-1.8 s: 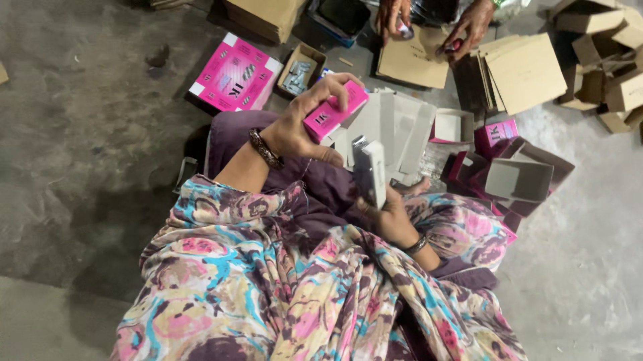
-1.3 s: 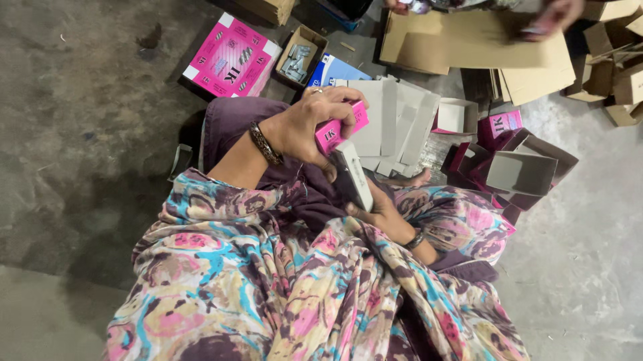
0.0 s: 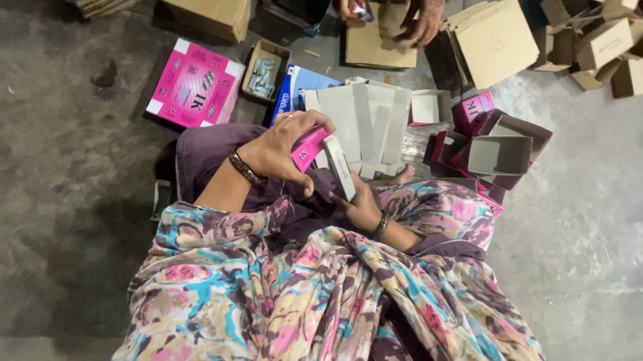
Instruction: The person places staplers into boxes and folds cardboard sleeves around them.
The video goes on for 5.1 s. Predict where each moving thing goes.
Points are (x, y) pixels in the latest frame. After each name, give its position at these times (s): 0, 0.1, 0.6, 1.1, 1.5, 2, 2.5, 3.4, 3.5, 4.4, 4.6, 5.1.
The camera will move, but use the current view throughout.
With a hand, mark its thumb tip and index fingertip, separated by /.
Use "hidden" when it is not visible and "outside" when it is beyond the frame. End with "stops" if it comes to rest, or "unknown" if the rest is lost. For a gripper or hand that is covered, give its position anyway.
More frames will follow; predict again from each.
white and chrome stapler: (339, 167) (339, 169) (382, 167) (409, 108) (377, 113) (381, 123) (388, 114) (383, 121) (370, 125) (370, 138) (364, 144) (334, 116)
pink cardboard box with grey inside: (310, 147) (306, 146) (369, 88) (453, 159) stops
pink cardboard box with grey inside: hidden hidden hidden (360, 120) (352, 117) (351, 123) (345, 128) (346, 161) (345, 165) (328, 187) (336, 199) (271, 153)
left hand: (311, 197)/(325, 133) (310, 193)/(324, 125) (373, 128)/(363, 40) (356, 128)/(339, 84) (354, 147)/(328, 120) (354, 134)/(331, 105) (337, 137)/(326, 101) (323, 121)/(341, 123) (344, 138)/(345, 144) (321, 129)/(334, 131) (318, 139)/(331, 141) (298, 142)/(294, 125)
right hand: (332, 197)/(336, 178) (334, 197)/(335, 180) (365, 173)/(359, 180) (377, 136)/(385, 130) (375, 140)/(382, 133) (375, 148)/(387, 134) (377, 142)/(387, 134) (361, 157)/(357, 156) (354, 162)/(350, 159) (358, 174)/(370, 141) (364, 176)/(381, 141) (320, 151)/(329, 144)

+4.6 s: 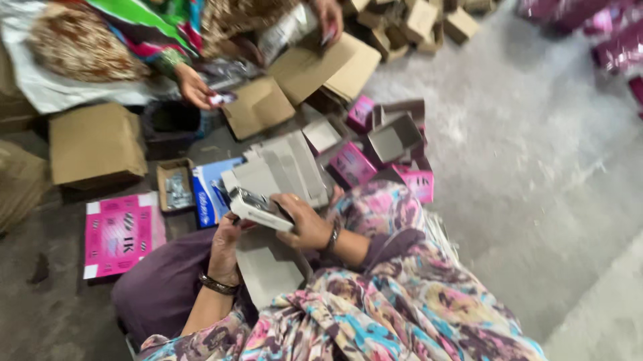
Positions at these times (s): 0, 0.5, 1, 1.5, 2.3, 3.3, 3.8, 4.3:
white and chrome stapler: (259, 209) (231, 196) (271, 230) (271, 247) (268, 225) (309, 158) (294, 181) (287, 185)
pink cardboard box with grey inside: (271, 266) (191, 267) (206, 200) (227, 222) (221, 228) (285, 210) (285, 236) (267, 219)
left hand: (225, 226)/(243, 216) (207, 242)/(204, 225) (232, 242)/(203, 198) (238, 274)/(221, 228) (234, 272)/(209, 231) (279, 258)/(244, 212) (255, 232)/(262, 228) (236, 220)/(260, 220)
right hand: (278, 232)/(270, 197) (237, 232)/(244, 219) (285, 261)/(276, 247) (282, 279)/(264, 251) (280, 253)/(270, 237) (301, 195)/(296, 184) (292, 214)/(287, 215) (272, 225)/(273, 199)

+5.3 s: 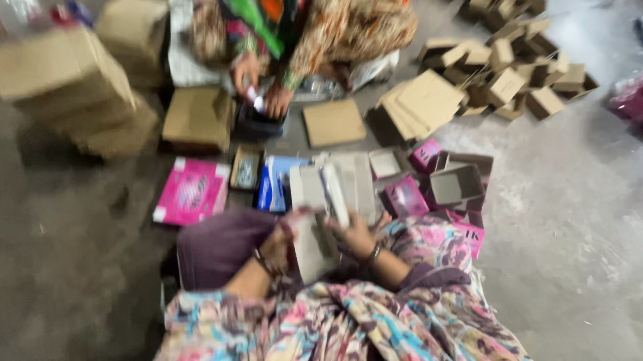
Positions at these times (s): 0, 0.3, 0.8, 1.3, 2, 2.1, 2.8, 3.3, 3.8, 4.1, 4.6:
white and chrome stapler: (335, 196) (328, 205) (308, 228) (315, 219) (315, 220) (311, 218) (364, 170) (354, 164) (352, 167) (366, 166) (365, 167)
pink cardboard box with grey inside: (314, 246) (274, 184) (282, 194) (272, 197) (279, 206) (277, 203) (416, 173) stops
pink cardboard box with grey inside: hidden hidden hidden hidden (314, 180) (314, 180) (314, 180) (321, 174) (326, 179) (315, 175) (333, 199)
left hand: (287, 233)/(311, 201) (292, 218)/(277, 174) (288, 236)/(284, 192) (279, 237)/(272, 199) (287, 244)/(286, 191) (286, 241)/(285, 181) (326, 166)/(295, 139) (328, 203)/(297, 173) (323, 181)/(315, 173) (306, 178)/(305, 177) (327, 198)/(317, 171)
right hand: (330, 223)/(332, 213) (328, 242)/(323, 234) (313, 258)/(306, 233) (319, 250)/(313, 235) (311, 248)/(312, 229) (311, 248)/(312, 234) (342, 193)/(347, 187) (341, 195)/(349, 183) (343, 192)/(349, 183) (350, 182)/(367, 175) (353, 197)/(354, 184)

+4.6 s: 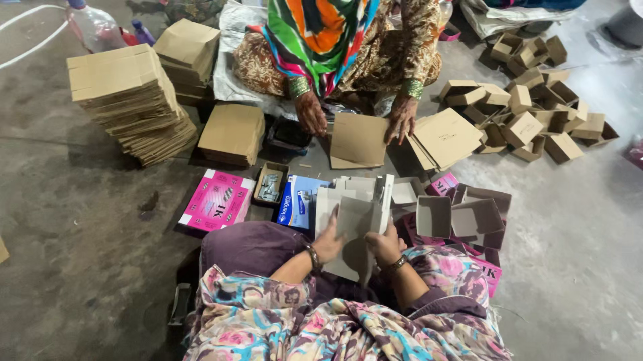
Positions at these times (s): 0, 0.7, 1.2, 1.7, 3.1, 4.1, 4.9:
white and chrome stapler: (383, 205) (359, 204) (397, 204) (359, 230) (329, 263) (328, 259) (334, 249)
pink cardboard box with grey inside: (349, 233) (348, 258) (347, 247) (339, 264) (292, 216) (287, 221) (289, 224)
left hand: (343, 231)/(336, 204) (343, 225)/(327, 235) (328, 219)/(347, 226) (331, 229)/(331, 222) (297, 266)/(297, 221) (284, 268)/(292, 225) (298, 265)/(300, 201)
right hand: (369, 233)/(370, 220) (364, 240)/(356, 239) (368, 235)/(370, 213) (355, 254)/(360, 231) (333, 293)/(326, 271) (329, 289)/(324, 268) (335, 278)/(330, 266)

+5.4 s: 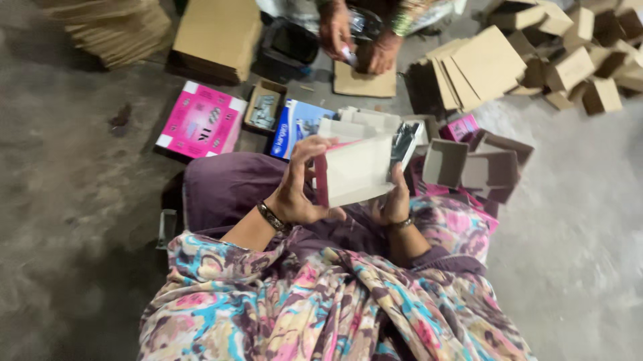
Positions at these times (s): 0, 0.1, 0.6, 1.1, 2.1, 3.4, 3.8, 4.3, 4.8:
white and chrome stapler: (404, 148) (408, 144) (385, 147) (405, 148) (368, 170) (339, 206) (333, 206) (346, 194) (342, 194)
pink cardboard box with grey inside: (354, 171) (356, 176) (346, 203) (338, 195) (340, 203) (318, 161) (312, 165) (310, 168) (311, 173)
left hand: (344, 218)/(322, 146) (341, 217)/(327, 154) (346, 208)/(364, 172) (324, 164)/(319, 184) (334, 165)/(338, 158) (316, 209)/(323, 163) (307, 210)/(314, 163) (308, 212)/(309, 167) (311, 212)/(329, 147)
right hand: (399, 168)/(377, 164) (397, 171)/(381, 167) (378, 190)/(374, 181) (383, 180)/(379, 171) (361, 192)/(368, 171) (337, 235)/(334, 211) (333, 237)/(332, 222) (343, 224)/(338, 207) (335, 219)/(339, 191)

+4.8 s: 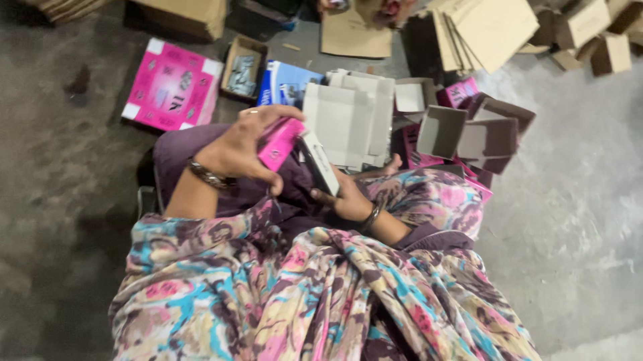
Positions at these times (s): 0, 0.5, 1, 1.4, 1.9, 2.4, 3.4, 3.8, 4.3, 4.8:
white and chrome stapler: (318, 163) (370, 118) (354, 103) (363, 101) (405, 95) (379, 98) (402, 107) (396, 111) (373, 119) (378, 111)
pink cardboard box with grey inside: (281, 143) (469, 109) (425, 135) stops
pink cardboard box with grey inside: (335, 118) (335, 118) (321, 116) (336, 115) (323, 109) (332, 136) (342, 158) (329, 174) (332, 178) (301, 108)
left hand: (283, 190)/(296, 115) (372, 128)/(360, 45) (319, 142)/(289, 110) (323, 150)/(323, 114) (309, 114)/(306, 100) (317, 116)/(311, 93) (299, 110)/(323, 129) (314, 126)/(333, 124) (316, 138)/(337, 125) (312, 160)/(305, 82)
right hand: (312, 192)/(315, 160) (344, 146)/(349, 147) (345, 131)/(354, 121) (349, 137)/(358, 122) (374, 124)/(382, 115) (359, 140)/(361, 126) (365, 153)/(367, 135) (350, 164)/(359, 122) (359, 149)/(365, 127) (350, 142)/(352, 127)

